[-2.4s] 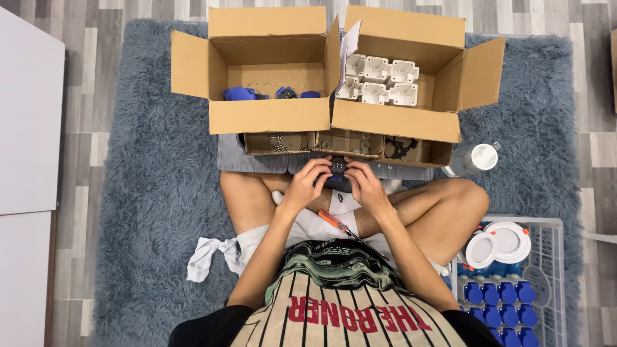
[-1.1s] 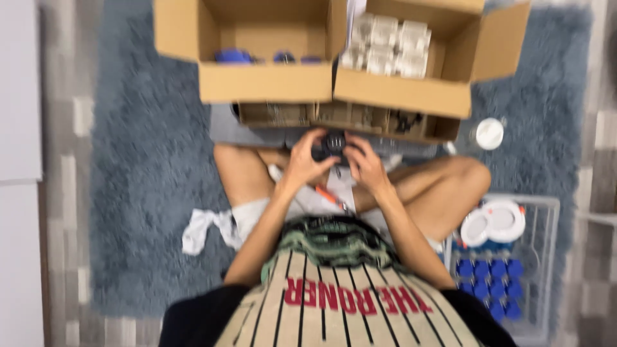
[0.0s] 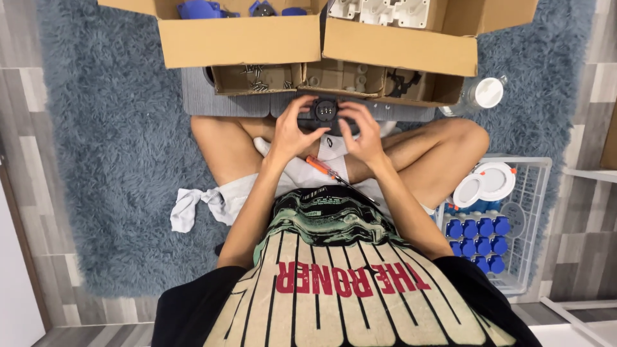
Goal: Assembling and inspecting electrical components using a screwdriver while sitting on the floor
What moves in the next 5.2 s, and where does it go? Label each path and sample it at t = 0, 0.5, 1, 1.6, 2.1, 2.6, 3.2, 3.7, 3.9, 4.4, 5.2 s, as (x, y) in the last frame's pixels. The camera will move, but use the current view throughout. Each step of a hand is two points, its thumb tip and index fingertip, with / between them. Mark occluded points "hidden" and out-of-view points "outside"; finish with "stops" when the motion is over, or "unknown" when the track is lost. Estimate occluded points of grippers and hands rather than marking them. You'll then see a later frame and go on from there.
blue socket cover with black insert: (325, 112) (325, 114) (322, 120) (316, 123) (314, 128) (304, 117) (304, 140) (331, 148) (330, 148) (327, 143) (291, 138)
white socket housing: (412, 12) (412, 12) (412, 12) (412, 12) (404, 12) outside (341, 141) (347, 151) (346, 151) (342, 146) (293, 121)
left hand: (326, 129)/(313, 97) (325, 132)/(314, 98) (321, 136)/(314, 104) (322, 145)/(310, 104) (318, 151)/(304, 110) (305, 137)/(300, 99) (319, 168)/(299, 119) (339, 175)/(339, 146) (338, 174)/(338, 145) (338, 177)/(335, 135) (304, 145)/(282, 103)
right hand: (340, 119)/(338, 112) (338, 105)/(337, 101) (333, 112)/(334, 105) (407, 19)/(411, 14) (390, 7)/(419, 19) (433, 23)/outside (332, 167)/(343, 110) (329, 170)/(335, 124) (332, 168)/(337, 123) (330, 162)/(335, 117) (320, 85)/(327, 77)

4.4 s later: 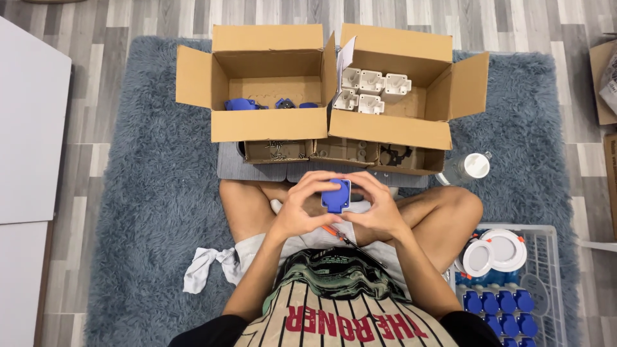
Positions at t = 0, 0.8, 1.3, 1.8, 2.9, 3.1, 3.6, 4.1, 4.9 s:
blue socket cover with black insert: (335, 196) (306, 192) (300, 190) (299, 184) (302, 186) (303, 188) (308, 192) (315, 195) (329, 206)
white socket housing: (347, 194) (309, 174) (308, 176) (309, 171) (311, 172) (313, 175) (318, 180) (322, 183) (331, 189)
small white threaded plug: hidden hidden hidden hidden (347, 171) (344, 180) (336, 189) (338, 195) hidden
left hand: (344, 222)/(342, 186) (317, 197)/(301, 165) (305, 184)/(302, 163) (298, 175)/(297, 161) (308, 180)/(300, 163) (309, 183)/(302, 167) (314, 183)/(313, 166) (326, 189)/(324, 172) (345, 208)/(334, 178)
right hand: (338, 215)/(343, 177) (332, 154)/(338, 151) (330, 150)/(335, 152) (323, 151)/(327, 157) (345, 181)/(349, 162) (341, 187)/(341, 173) (336, 196)/(336, 185) (340, 200)/(338, 192) (347, 195)/(346, 189)

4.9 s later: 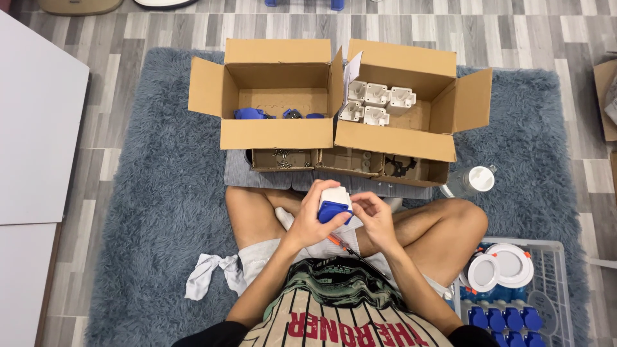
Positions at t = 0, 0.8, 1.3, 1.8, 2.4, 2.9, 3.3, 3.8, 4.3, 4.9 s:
blue socket cover with black insert: (334, 213) (324, 190) (331, 188) (333, 182) stops
orange-handled screwdriver: (340, 245) (333, 239) (332, 240) (364, 230) (353, 166) (333, 158) (337, 158) (340, 158) (382, 154) (389, 152)
left hand: (349, 216)/(339, 186) (348, 214)/(325, 176) (345, 204)/(329, 175) (344, 198)/(330, 170) (346, 195)/(336, 170) (350, 196)/(335, 171) (322, 173)/(310, 157) (310, 164)/(301, 149) (306, 153)/(301, 140) (294, 149)/(291, 142)
right hand: (351, 204)/(350, 197) (340, 248)/(341, 242) (335, 246)/(336, 233) (356, 235)/(356, 229) (344, 159)/(364, 144) (327, 154)/(334, 140) (331, 151)/(339, 138) (338, 150)/(344, 134) (402, 136)/(416, 122) (419, 135)/(433, 121)

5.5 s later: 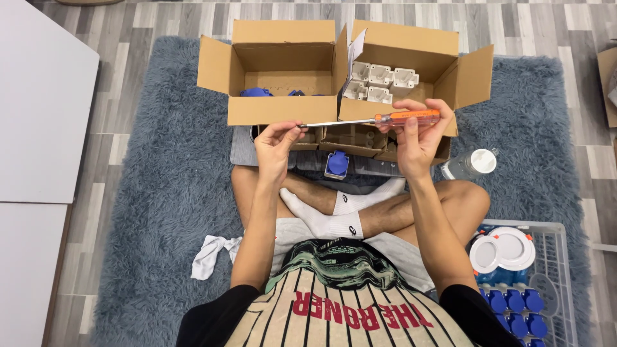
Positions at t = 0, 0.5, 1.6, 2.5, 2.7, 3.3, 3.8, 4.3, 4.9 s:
orange-handled screwdriver: (388, 120) (409, 119) (366, 120) (363, 129) (365, 127) (363, 129) (360, 134) (359, 129) (361, 135)
small metal screw: (301, 125) (329, 146) (346, 154) hidden hidden hidden hidden hidden hidden
left hand: (296, 129)/(294, 124) (328, 158)/(324, 134) (351, 178)/(340, 153) stops
right hand: (416, 116)/(433, 101) (425, 114)/(464, 85) (368, 131)/(369, 92) (358, 137)/(354, 103) (348, 129)/(356, 95) (353, 136)/(352, 104) (365, 140)/(351, 107) (347, 133)/(350, 101) (344, 134)/(349, 104)

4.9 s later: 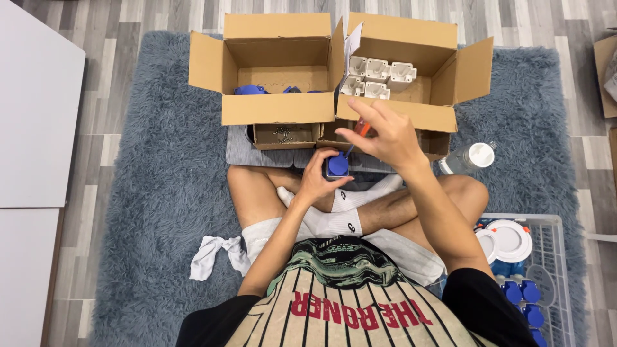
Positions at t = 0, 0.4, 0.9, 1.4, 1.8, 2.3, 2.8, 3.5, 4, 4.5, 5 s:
orange-handled screwdriver: (361, 130) (358, 130) (358, 132) (362, 129) (358, 135) (356, 131) (365, 133) (337, 125) (370, 121) (390, 129) (395, 132)
left hand: (351, 179)/(337, 154) (351, 179)/(337, 154) (352, 180)/(338, 155) (352, 179)/(338, 154) (351, 179)/(337, 154) (351, 179)/(337, 154) (352, 179)/(339, 154) (346, 180)/(331, 151) (330, 160)/(316, 147) (308, 151)/(309, 138) (310, 153)/(309, 146)
right hand: (343, 130)/(348, 99) (359, 138)/(346, 108) (352, 139)/(340, 107) (347, 133)/(350, 101) (362, 142)/(346, 115) (355, 141)/(343, 111) (356, 144)/(361, 109) (327, 131)/(339, 116) (376, 119)/(397, 103) (410, 123)/(435, 107) (413, 127)/(439, 112)

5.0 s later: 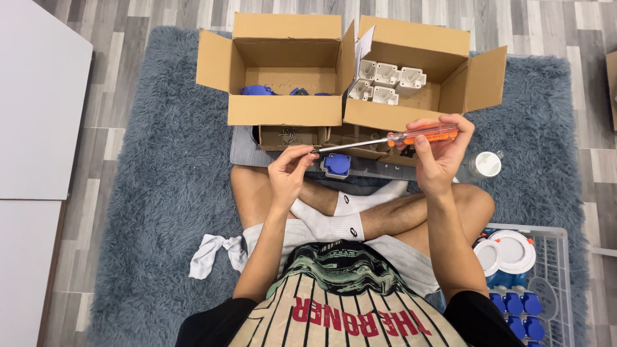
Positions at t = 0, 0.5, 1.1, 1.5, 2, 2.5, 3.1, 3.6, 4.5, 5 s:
orange-handled screwdriver: (400, 139) (407, 140) (414, 136) (409, 139) (387, 125) (373, 125) (371, 131) (371, 130) (365, 134) (372, 133)
small metal screw: (314, 151) (324, 160) (333, 162) (348, 171) (354, 153) (353, 156) hidden hidden hidden hidden
left hand: (312, 155)/(312, 148) (326, 164)/(324, 161) (337, 168)/(331, 160) (351, 184)/(349, 167) (353, 179)/(342, 154) stops
right hand: (418, 134)/(446, 120) (417, 140)/(448, 114) (421, 138)/(460, 103) (413, 146)/(450, 106) (383, 126)/(398, 93) (366, 130)/(369, 99) (372, 137)/(362, 100) (353, 132)/(361, 103) (369, 139)/(355, 111) (352, 129)/(362, 100)

